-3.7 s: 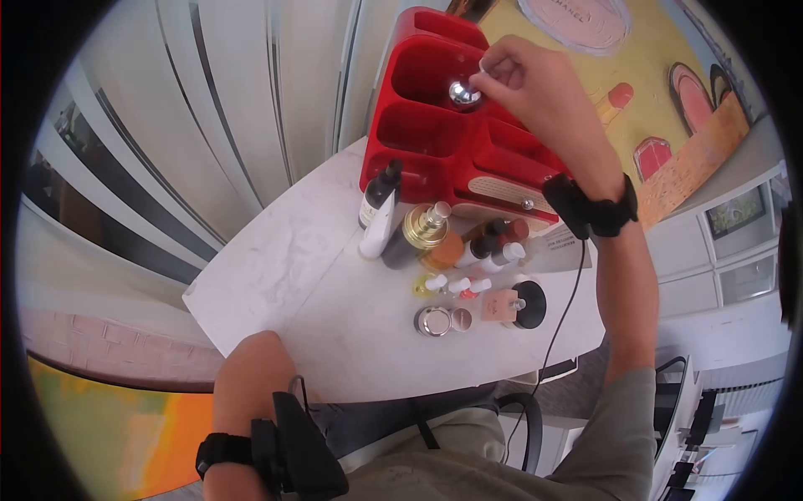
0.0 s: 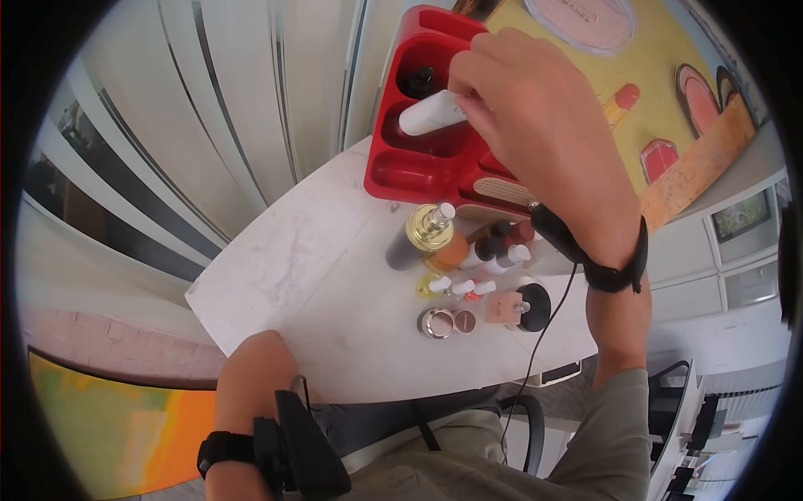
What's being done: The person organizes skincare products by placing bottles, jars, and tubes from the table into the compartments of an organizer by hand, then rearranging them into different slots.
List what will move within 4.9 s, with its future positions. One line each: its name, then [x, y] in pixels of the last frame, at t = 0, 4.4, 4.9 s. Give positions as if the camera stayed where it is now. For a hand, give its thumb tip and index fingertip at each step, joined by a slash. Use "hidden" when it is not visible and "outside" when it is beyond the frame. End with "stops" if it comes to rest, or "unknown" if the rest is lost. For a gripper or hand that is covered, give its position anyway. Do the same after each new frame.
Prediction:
round jar with shiny silver lid: [437, 323] [503, 139] [503, 140]
small jar with flat silver lid: [465, 322] [465, 322] [452, 331]

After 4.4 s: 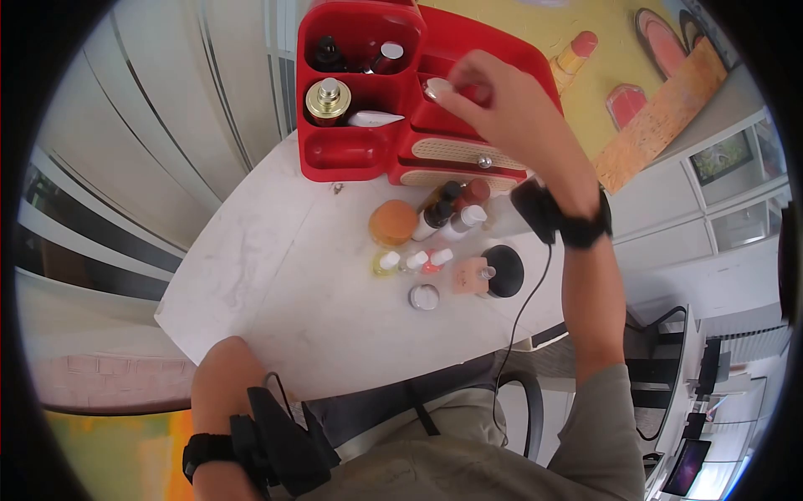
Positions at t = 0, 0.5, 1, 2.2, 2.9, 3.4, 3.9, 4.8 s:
small jar with flat silver lid: [423, 297] [416, 305] hidden [468, 104] stops
yellow nail polish with white cap: [384, 263] [384, 263] [384, 263] [411, 200] [429, 60] stops
clear nail polish with white cap: [412, 263] [412, 263] [412, 263] [412, 263] [412, 263] [411, 252] [457, 61] [456, 67]
right hand: [445, 103]/[463, 88] [428, 319]/[421, 290] unknown

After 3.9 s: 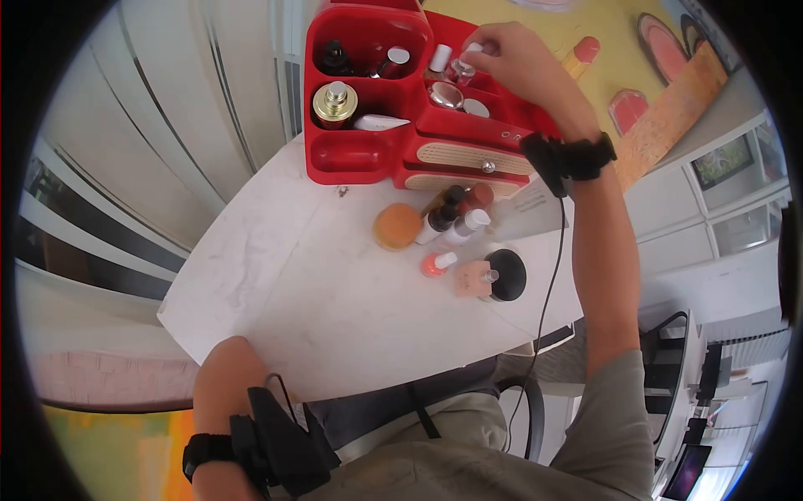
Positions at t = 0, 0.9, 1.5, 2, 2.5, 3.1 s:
pink nail polish with white cap: [438, 264] [438, 264] [415, 330] [497, 65] [485, 76] [485, 76]
orange jar: [398, 225] [398, 225] [398, 225] [398, 225] [398, 225] [461, 80]
right hand: [470, 53]/[474, 46] [466, 269]/[449, 258] [434, 326]/[419, 313] [490, 69]/[497, 58] unknown

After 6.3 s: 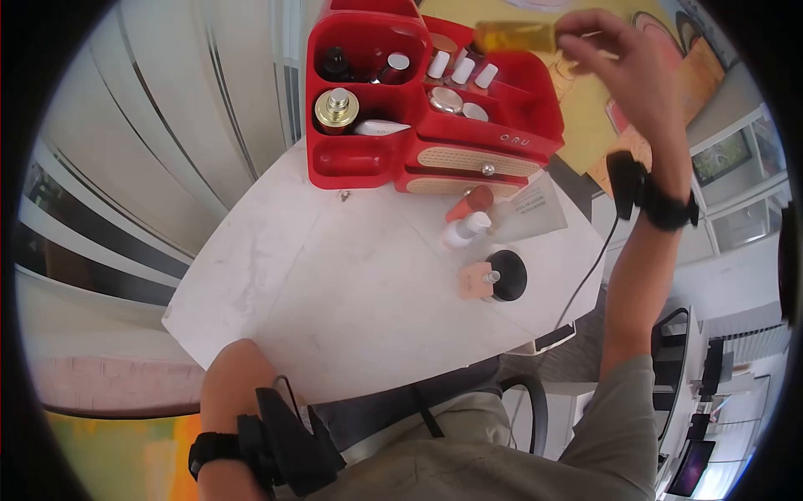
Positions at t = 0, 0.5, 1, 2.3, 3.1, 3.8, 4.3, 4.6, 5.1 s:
yellow oil bottle with black cap: [521, 36] [478, 40] [465, 37] stops
coral bottle with dark red cap: [470, 204] [470, 204] [470, 204] [470, 204] [565, 68] [489, 38] stops
clear frosted bottle: [502, 217] [502, 217] [502, 217] [502, 217] [502, 217] [502, 217] [477, 229] [505, 205] [522, 59]
right hand: [570, 42]/[564, 31] [495, 39]/[491, 27] [495, 192]/[494, 169] [516, 54]/[525, 48] [586, 69]/[585, 59] [535, 46]/[527, 34] [501, 226]/[490, 208] [535, 195]/[525, 176] [543, 51]/[537, 37]

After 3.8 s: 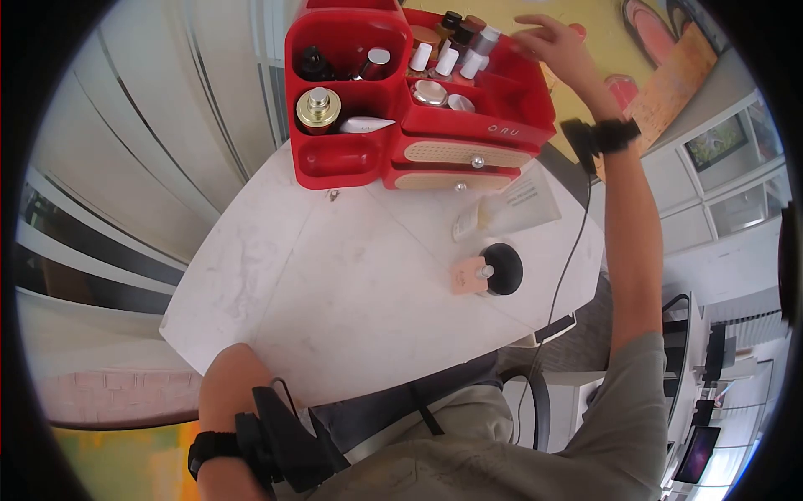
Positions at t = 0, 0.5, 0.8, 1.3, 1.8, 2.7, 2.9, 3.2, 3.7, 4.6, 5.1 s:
clear frosted bottle: [474, 220] [469, 223] [493, 197] [507, 48] [501, 49] stops
large white tube: [523, 204] [523, 204] [523, 204] [523, 204] [520, 206] [536, 41] [530, 46] stops
peach rectangular glass bottle: [469, 276] [469, 276] [469, 276] [469, 276] [469, 276] [469, 276] [469, 276] [469, 276] [533, 163] [499, 87] [499, 87]
wide jar with black lid: [499, 269] [499, 269] [499, 269] [499, 269] [499, 269] [499, 269] [499, 269] [499, 269] [499, 269] [499, 271] [568, 116]
left hand: outside outside outside outside outside outside outside outside outside outside/[361, 499] outside
right hand: [520, 34]/[511, 22] [493, 219]/[480, 201] [524, 185]/[513, 167] [529, 39]/[522, 25] [546, 192]/[573, 195] [565, 25]/[562, 30] [561, 34]/[562, 37] [522, 253]/[520, 186] [554, 184]/[561, 137] [499, 290]/[502, 234] [562, 132]/[585, 89]

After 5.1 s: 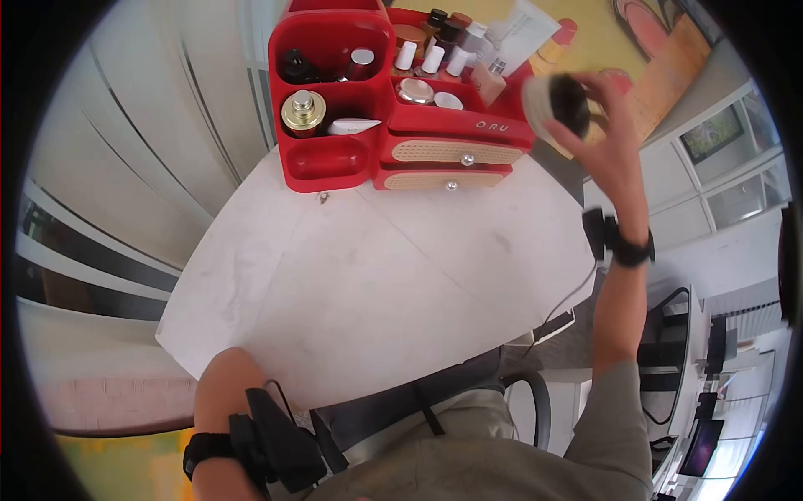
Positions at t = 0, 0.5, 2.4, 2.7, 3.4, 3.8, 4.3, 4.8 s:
dark bottle with gold pump: [304, 113] [304, 113] hidden [298, 112] [306, 249] [310, 258] [314, 289] [304, 285]
wide jar with black lid: [557, 108] hidden [519, 100] stops

